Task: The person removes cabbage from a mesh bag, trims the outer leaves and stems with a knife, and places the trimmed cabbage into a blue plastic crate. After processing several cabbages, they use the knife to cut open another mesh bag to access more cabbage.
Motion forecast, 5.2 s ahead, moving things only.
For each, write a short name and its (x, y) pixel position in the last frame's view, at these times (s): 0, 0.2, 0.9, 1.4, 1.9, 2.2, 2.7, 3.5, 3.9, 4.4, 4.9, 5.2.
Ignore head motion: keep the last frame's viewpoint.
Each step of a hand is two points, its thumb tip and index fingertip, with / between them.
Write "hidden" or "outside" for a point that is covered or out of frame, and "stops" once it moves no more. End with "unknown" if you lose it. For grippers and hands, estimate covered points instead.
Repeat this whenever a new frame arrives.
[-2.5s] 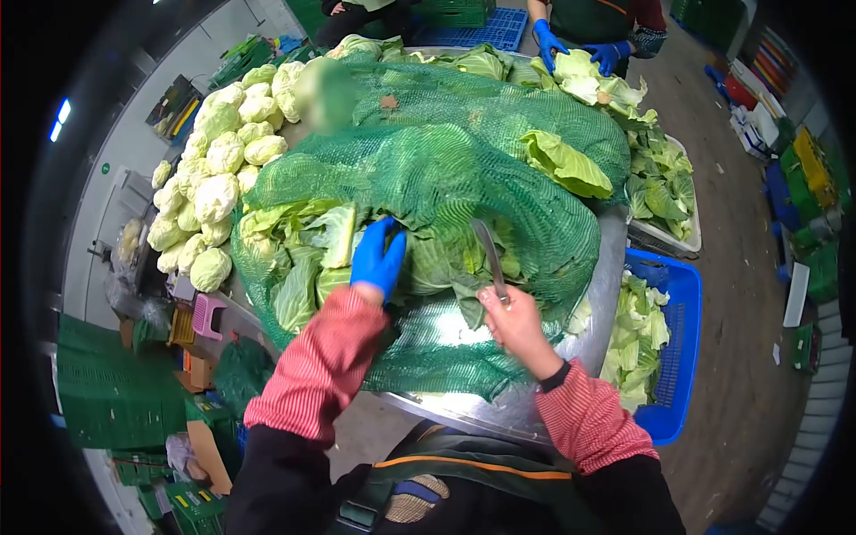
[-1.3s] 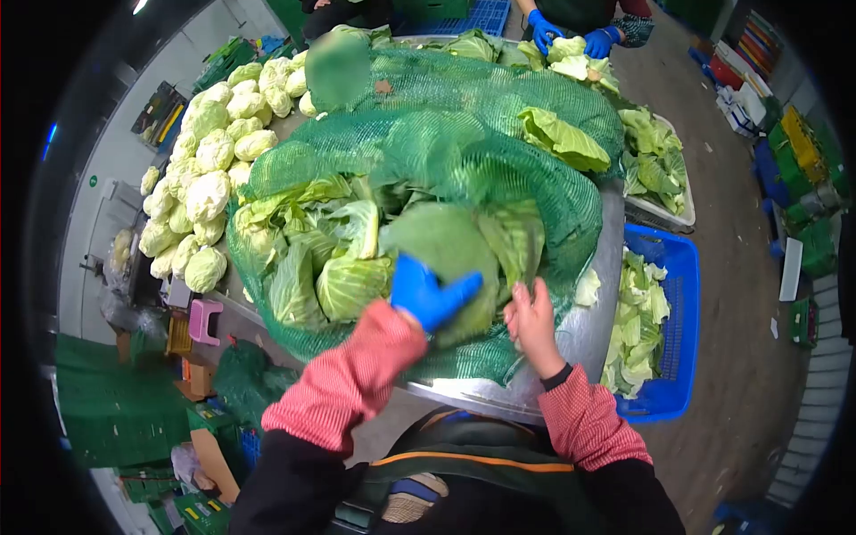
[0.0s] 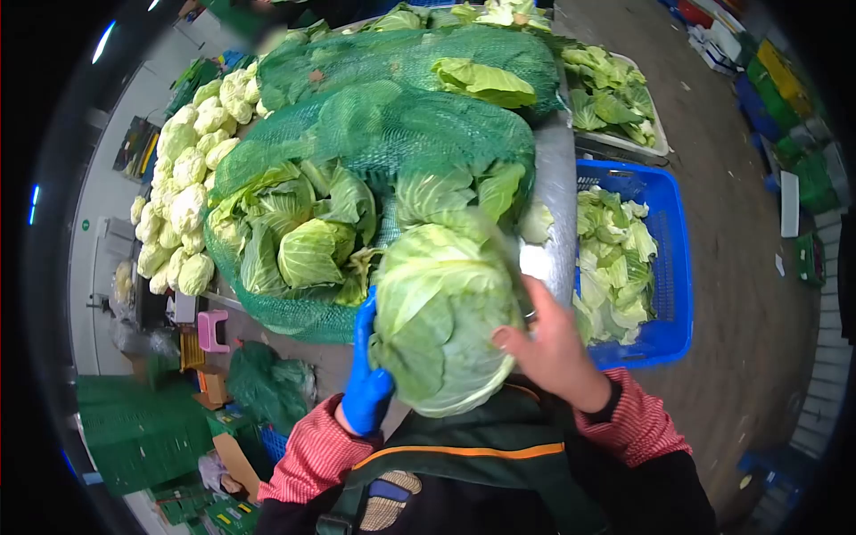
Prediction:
knife: (516, 284) (554, 246) (586, 255) (601, 259) (537, 256) (540, 241) (543, 261) (532, 254) (582, 223) (597, 224) (563, 234) (640, 188)
large cabbage head: (444, 318) (493, 289) (511, 263) (478, 276) (492, 267) (498, 259) (497, 262) (489, 275) (494, 282) (518, 283) (541, 290) (559, 285)
bunch of green outer cabbage leaves: hidden hidden hidden hidden hidden hidden hidden hidden hidden (575, 243) (586, 240) (613, 222)
loose green cabbage leaf: hidden hidden (541, 273) (554, 283) (600, 309) hidden hidden hidden hidden hidden hidden hidden
left hand: (385, 341)/(381, 284) (431, 269)/(459, 265) (506, 264)/(498, 187) (465, 276)/(439, 213) (494, 266)/(461, 199) (507, 255)/(479, 193) (504, 249)/(486, 189) (483, 286)/(481, 208) (483, 292)/(481, 214) (502, 331)/(529, 255) (524, 282)/(496, 200) (527, 286)/(514, 230)
right hand: (487, 333)/(516, 277) (556, 263)/(544, 263) (577, 286)/(582, 271) (590, 273)/(591, 269) (545, 291)/(550, 288) (550, 274)/(552, 269) (548, 293)/(551, 283) (545, 282)/(557, 248) (567, 253)/(584, 230) (593, 267)/(614, 255) (610, 269)/(616, 259) (633, 232)/(650, 225)

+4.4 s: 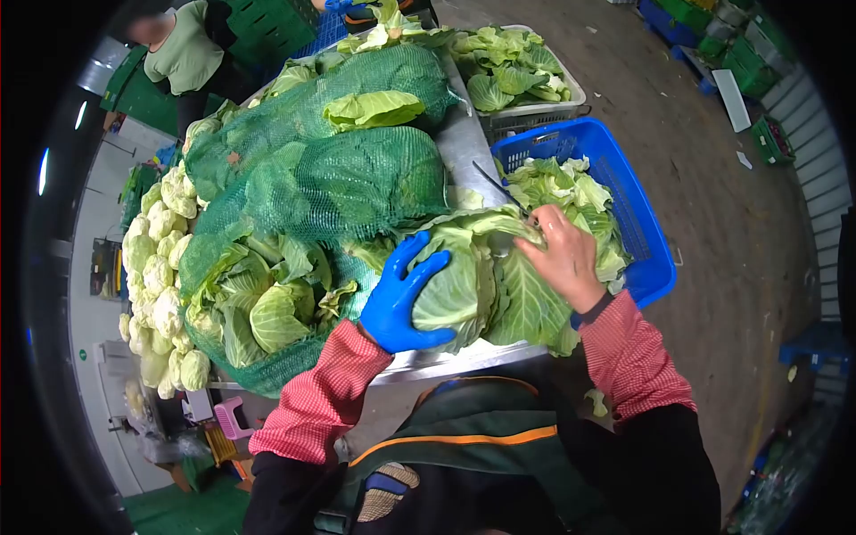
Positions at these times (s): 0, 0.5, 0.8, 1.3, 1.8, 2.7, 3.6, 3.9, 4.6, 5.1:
knife: (510, 198) (463, 224) (542, 146) (608, 118) (537, 250) hidden (527, 245) (554, 271) (525, 225) (519, 238)
large cabbage head: (447, 284) (477, 281) (502, 269) (500, 267) (479, 263) (494, 267) (476, 278) (486, 278) (491, 283) (493, 288)
bunch of green outer cabbage leaves: (495, 225) (489, 220) (529, 189) (532, 135) (596, 225) stops
left hand: (451, 332)/(445, 254) (458, 279)/(407, 215) (469, 281)/(441, 234) (487, 257)/(453, 221) (464, 279)/(420, 242) (484, 285)/(447, 230) (456, 265)/(425, 245) (473, 265)/(436, 244) (476, 287)/(441, 254) (475, 273)/(446, 243)
right hand: (522, 240)/(538, 221) (524, 238)/(522, 226) (550, 191)/(567, 177) (583, 138)/(610, 134) (531, 270)/(525, 269) (522, 240)/(529, 217) (530, 252)/(530, 249) (562, 291)/(569, 294) (535, 230)/(542, 222) (523, 273)/(539, 248)

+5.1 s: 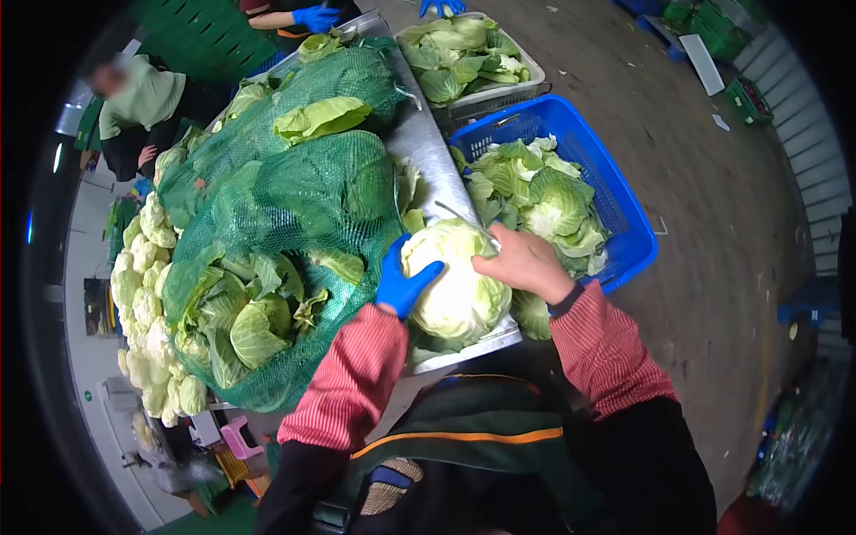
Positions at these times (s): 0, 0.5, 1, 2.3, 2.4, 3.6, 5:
knife: (472, 227) (522, 257) (473, 228) (524, 205) (544, 218) (495, 249) (480, 270)
large cabbage head: (455, 281) (466, 284) (418, 263) (440, 256) (435, 257) (438, 258) (427, 293)
light green cabbage leaf: hidden hidden hidden (508, 227) (518, 242) (518, 231) hidden
left hand: (436, 267)/(405, 241) (442, 267)/(432, 248) (403, 269)/(365, 256) (424, 262)/(388, 249) (413, 263)/(391, 249) (423, 268)/(387, 247) (408, 296)/(375, 256)
right hand: (478, 263)/(496, 234) (515, 274)/(538, 270) (484, 241)/(485, 227) (516, 231)/(521, 223) (526, 247)/(533, 242) (491, 274)/(504, 261) (473, 284)/(480, 267)

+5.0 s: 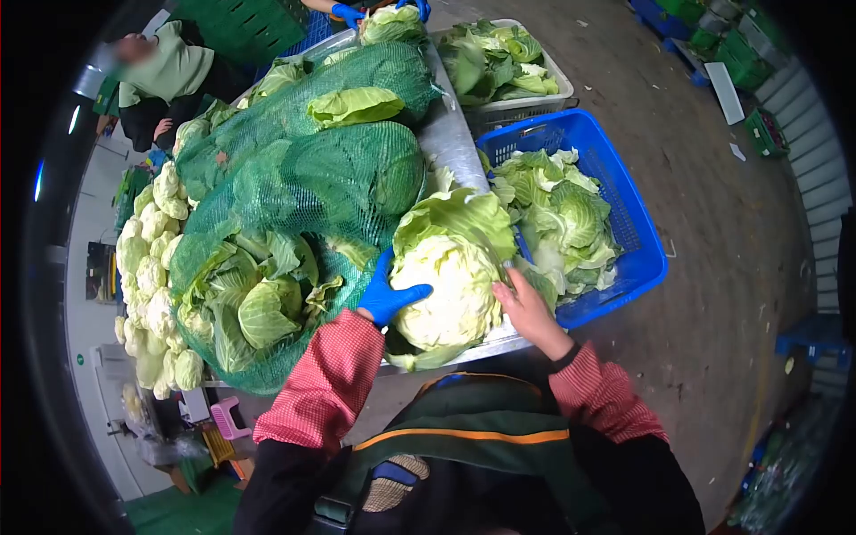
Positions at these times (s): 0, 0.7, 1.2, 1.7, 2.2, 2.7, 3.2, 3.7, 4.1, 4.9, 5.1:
knife: (502, 272) (538, 221) (520, 241) (498, 264) (510, 258) (534, 257) (545, 260) (556, 262) (498, 226) (580, 264) (572, 248)
large cabbage head: (447, 289) (469, 261) (471, 272) (459, 274) (465, 269) (465, 272) (471, 280) (477, 246) (466, 281) (484, 271) (484, 273)
left hand: (429, 290)/(397, 248) (455, 259)/(410, 241) (465, 289)/(414, 240) (444, 259)/(416, 244) (452, 253)/(427, 239) (453, 261)/(423, 244) (460, 294)/(415, 257) (426, 293)/(412, 257) (438, 268)/(421, 235) (463, 273)/(420, 254) (465, 277)/(419, 252)
right hand: (494, 285)/(501, 269) (536, 238)/(548, 225) (523, 218)/(528, 199) (520, 285)/(527, 281) (524, 271)/(534, 274) (534, 287)/(547, 278) (521, 226)/(530, 217) (552, 241)/(533, 228) (508, 248)/(506, 243) (581, 278)/(586, 286) (559, 265)/(568, 257)

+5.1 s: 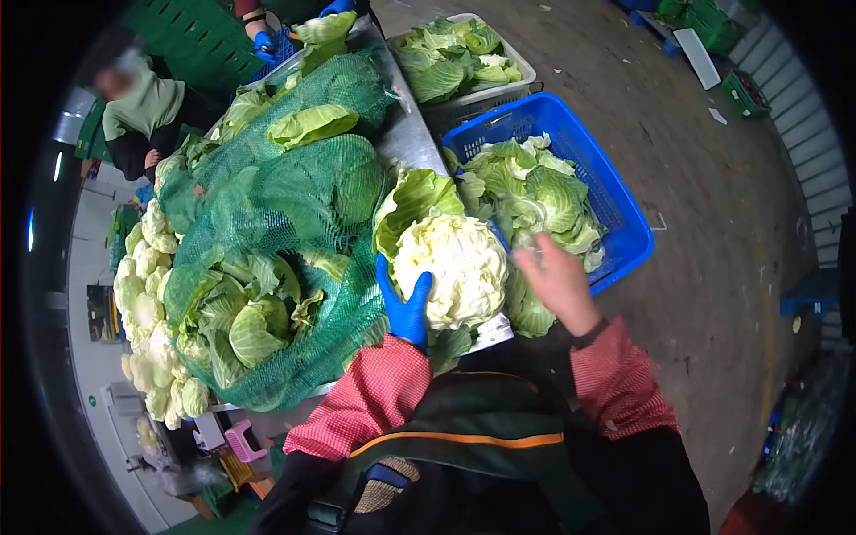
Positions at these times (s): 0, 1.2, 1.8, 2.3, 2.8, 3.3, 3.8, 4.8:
knife: (535, 234) hidden (510, 210) (522, 228) (524, 254) (471, 220) (481, 276) (505, 221)
large cabbage head: (449, 270) (449, 282) (448, 278) (474, 264) (471, 273) (441, 276) (446, 269) (446, 260)
left hand: (430, 277)/(384, 257) (433, 310)/(394, 246) (420, 296)/(387, 252) (424, 281)/(402, 240) (473, 256)/(437, 230) (428, 276)/(392, 246) (439, 257)/(400, 238) (437, 251)/(396, 232)
right hand: (523, 253)/(533, 244) (479, 258)/(486, 214) (501, 219)/(512, 205) (518, 247)/(521, 229) (521, 260)/(511, 273) (473, 231)/(476, 247) (505, 303)/(514, 305) (513, 235)/(522, 235)

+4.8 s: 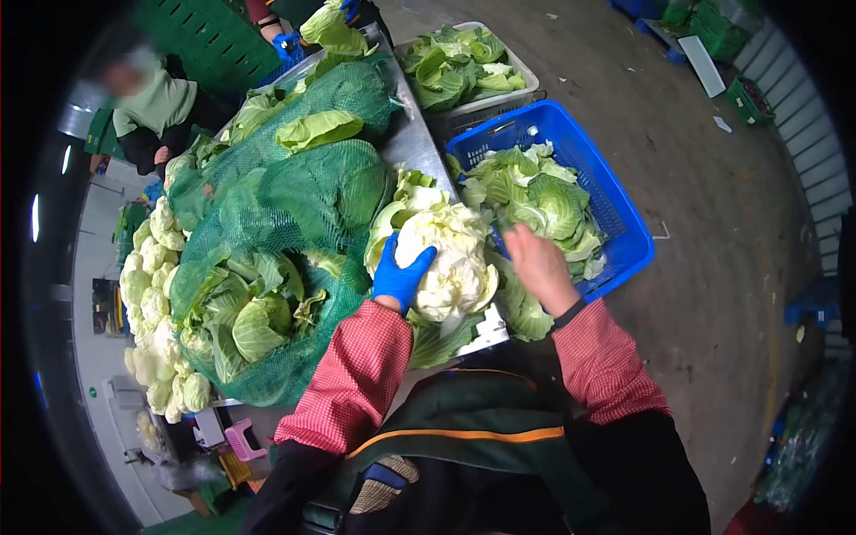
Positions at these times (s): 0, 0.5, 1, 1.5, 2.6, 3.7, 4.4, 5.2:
knife: (500, 225) (462, 184) (502, 179) (516, 154) (530, 146) (484, 157) (259, 260) (171, 306)
large cabbage head: (444, 262) (433, 291) (437, 293) (456, 274) (455, 234) (434, 247) (282, 316) (150, 382)
pale cabbage leaf: hidden (460, 219) (489, 224) (493, 185) hidden hidden hidden hidden
left hand: (434, 252)/(397, 234) (427, 314)/(383, 267) (405, 285)/(395, 249) (402, 254)/(418, 207) (396, 217)/(437, 202) (397, 235)/(428, 209) (255, 315)/(289, 287) (146, 405)/(152, 386)
right hand: (508, 238)/(517, 238) (472, 223)/(484, 212) (492, 218)/(509, 183) (517, 192)/(524, 196) (516, 187)/(519, 189) (485, 203)/(488, 202) (279, 314)/(281, 265) (187, 329)/(188, 328)

